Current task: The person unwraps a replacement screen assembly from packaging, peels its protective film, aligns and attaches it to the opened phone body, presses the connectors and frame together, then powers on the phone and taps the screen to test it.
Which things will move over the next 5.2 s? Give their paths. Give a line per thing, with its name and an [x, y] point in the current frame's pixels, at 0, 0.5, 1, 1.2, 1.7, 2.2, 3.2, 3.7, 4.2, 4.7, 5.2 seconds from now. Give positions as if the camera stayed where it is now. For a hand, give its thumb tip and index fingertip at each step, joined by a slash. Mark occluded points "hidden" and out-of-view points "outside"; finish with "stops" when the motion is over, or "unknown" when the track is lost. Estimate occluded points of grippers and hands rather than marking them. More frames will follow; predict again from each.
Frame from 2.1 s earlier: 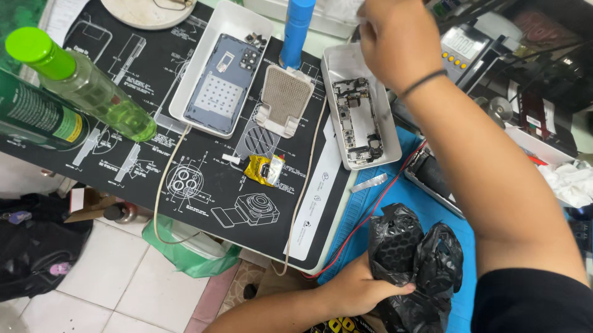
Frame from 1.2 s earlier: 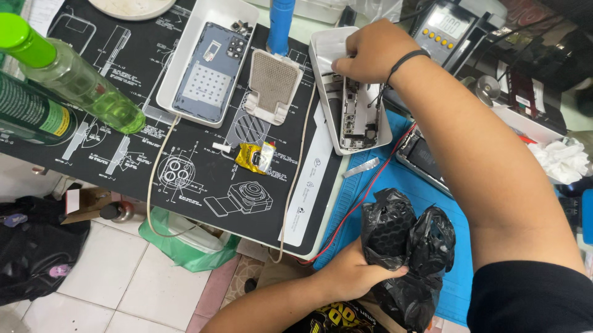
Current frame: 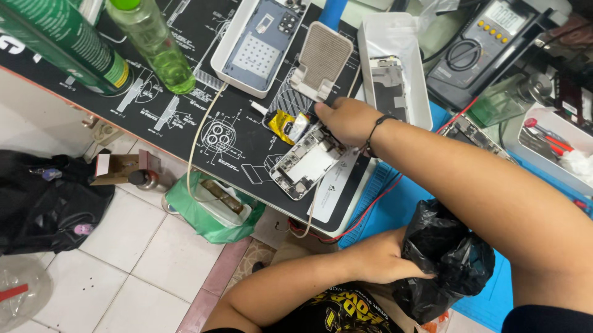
black plastic bubble-wrap packaging: [445, 259] [447, 256] [449, 256] [448, 256] [451, 254] [445, 258] [443, 254] [449, 259] [445, 242] [498, 300] [445, 281]
white-framed screen assembly with metal backplate: [389, 88] [397, 94] [403, 95] [401, 95] [418, 81] [325, 142] stops
opened phone body with battery: hidden hidden hidden hidden [396, 82] [396, 82] [398, 92] [452, 80] [492, 267] [481, 267] [481, 267]
left hand: [430, 275]/[443, 237] [433, 273]/[443, 240] [434, 274]/[447, 247] [435, 274]/[447, 247] [435, 274]/[444, 236] [432, 275]/[443, 241] [434, 276]/[446, 242] [435, 280]/[447, 252] [437, 277]/[446, 237] [448, 290]/[452, 274] [404, 240]/[400, 247]
right hand: [315, 108]/[332, 123] [380, 78]/[412, 58] [366, 91]/[412, 57] [371, 88]/[417, 57] [418, 63]/[424, 39] [333, 134]/[342, 101] [367, 84]/[417, 46] [448, 83]/[449, 58] [488, 250]/[468, 228] outside [487, 325]/[519, 294]

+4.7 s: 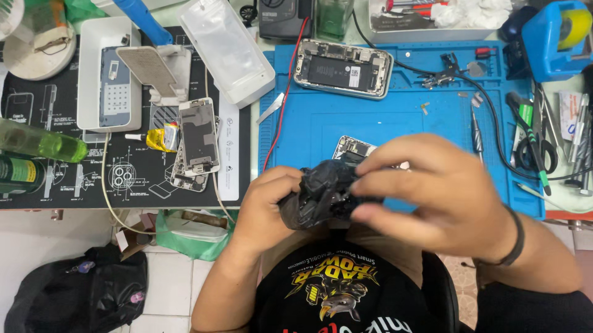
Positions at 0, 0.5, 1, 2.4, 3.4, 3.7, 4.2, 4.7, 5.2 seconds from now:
black plastic bubble-wrap packaging: [324, 192] [308, 199] [351, 214] [364, 251] [371, 287] [364, 294] [363, 301] stops
left hand: [316, 205]/[308, 189] [280, 182]/[283, 188] [322, 238]/[322, 205] [354, 254]/[355, 241] [356, 309]/[366, 298] [363, 312]/[359, 301] outside/[349, 306] outside/[351, 302] outside/[360, 299]
right hand: [367, 195]/[365, 176] [342, 218]/[330, 179] [369, 227]/[377, 201] [372, 251]/[377, 221] [407, 296]/[392, 282] [398, 293]/[382, 280] [403, 306]/[389, 300] [409, 316]/[386, 302] [406, 298]/[393, 294]

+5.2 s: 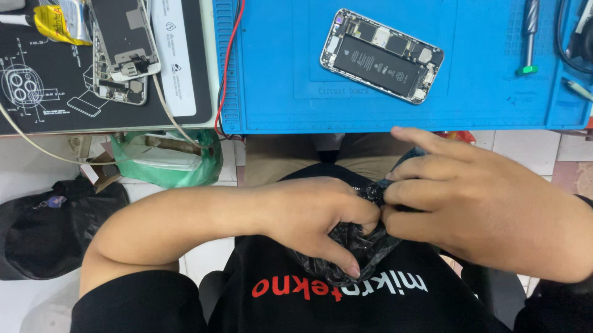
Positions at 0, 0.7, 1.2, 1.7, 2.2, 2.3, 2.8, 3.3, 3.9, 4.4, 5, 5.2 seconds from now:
black plastic bubble-wrap packaging: [363, 237] [363, 241] [365, 225] [360, 206] [370, 180] [372, 149] [410, 109] [403, 52] [404, 85] [372, 64] [294, 4] outside
clear bubble-wrap pouch: hidden hidden hidden hidden [410, 87] [399, 62] [501, 55] [491, 23] [492, 65] [456, 67] [492, 50] [473, 55]
left hand: [353, 275]/[359, 231] [355, 276]/[341, 236] [353, 269]/[332, 220] [323, 210]/[323, 192] [355, 191]/[370, 158] [364, 184]/[371, 150] [393, 167]/[386, 99] [403, 172]/[397, 98] [377, 162]/[347, 134] [327, 108]/[316, 102] [228, 55]/[204, 50] outside
right hand: [419, 228]/[404, 224] [417, 232]/[403, 227] [421, 234]/[399, 222] [423, 234]/[402, 222] [397, 183]/[394, 195] [405, 163]/[399, 156] [506, 96]/[500, 41] [513, 45]/outside [514, 69]/[578, 54] [569, 47]/outside [591, 60]/outside [564, 70]/[591, 70]

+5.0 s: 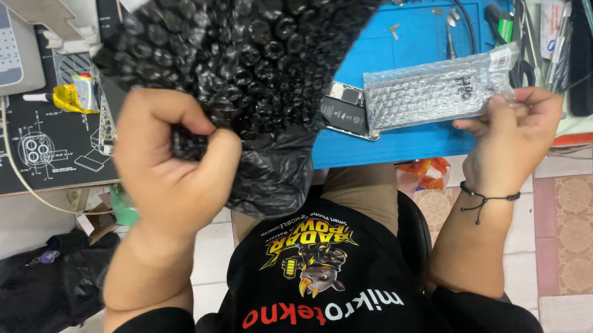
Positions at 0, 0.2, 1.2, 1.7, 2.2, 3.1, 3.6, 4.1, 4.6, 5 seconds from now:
black plastic bubble-wrap packaging: [250, 88] [114, 95] hidden [486, 226] [345, 256] [202, 258] [196, 233] [143, 209] [126, 196] [136, 196]
clear bubble-wrap pouch: [439, 91] [425, 95] stops
left hand: [206, 124]/[188, 123] [112, 99]/[68, 104] [200, 239]/[168, 256] [274, 253]/[262, 250] [248, 219]/[229, 215] [243, 249]/[236, 238] [243, 242]/[226, 214] [168, 199]/[165, 195] [149, 192]/[142, 188] [175, 190]/[166, 183]
right hand: [496, 99]/[517, 94] [480, 108]/[499, 106] [237, 235]/[211, 259] [368, 267]/[379, 186] [391, 239]/[370, 194] [261, 261]/[241, 231] [235, 228]/[221, 209] [243, 195]/[234, 195] [242, 192]/[234, 194] [247, 191]/[238, 192]

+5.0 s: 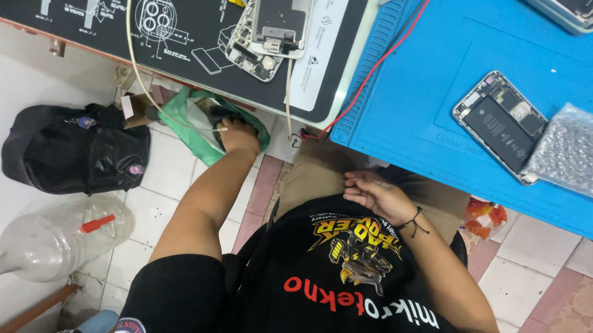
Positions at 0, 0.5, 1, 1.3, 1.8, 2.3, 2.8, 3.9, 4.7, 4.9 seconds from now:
black plastic bubble-wrap packaging: [227, 117] [242, 117] [249, 121] [246, 119] [263, 131] stops
clear bubble-wrap pouch: [563, 150] [563, 150] [563, 150] [563, 150] [563, 150] [580, 143] [524, 213] [420, 292] [408, 273] [414, 287]
left hand: [252, 124]/[243, 112] [276, 147]/[270, 125] [268, 134]/[257, 128] [269, 133]/[257, 132] [354, 229]/[358, 209] outside outside outside outside outside
right hand: [345, 167]/[329, 161] [345, 168]/[331, 164] [398, 185]/[384, 176] [372, 195]/[365, 193] outside outside outside outside outside outside

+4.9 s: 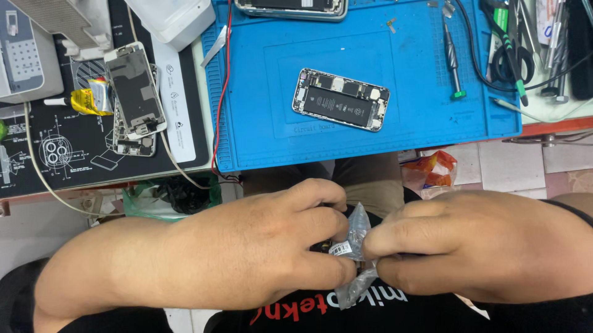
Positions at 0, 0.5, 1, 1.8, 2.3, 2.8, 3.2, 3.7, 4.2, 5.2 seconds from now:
clear bubble-wrap pouch: [355, 254] [352, 238] [350, 228] [350, 193] [317, 160] [310, 150] [302, 147] [287, 136] [232, 31] [119, 27]
black replacement screen assembly: hidden hidden hidden hidden hidden [385, 151] [389, 144] [397, 137] [439, 109] [372, 155]
left hand: [315, 279]/[349, 275] [324, 256]/[345, 244] [324, 266]/[335, 250] [360, 231]/[327, 148] [341, 183]/[384, 122] [329, 170]/[374, 112] [327, 178]/[367, 109] [316, 165]/[347, 95] [244, 97]/outside [347, 163]/[357, 148]
right hand: [414, 286]/[398, 275] [402, 258]/[379, 239] [386, 266]/[376, 247] [396, 205]/[390, 191] [389, 153]/[371, 150] [379, 152]/[379, 153] [405, 134]/[414, 136] [462, 131]/[469, 137] [516, 115]/[513, 123] [413, 127]/[413, 130]

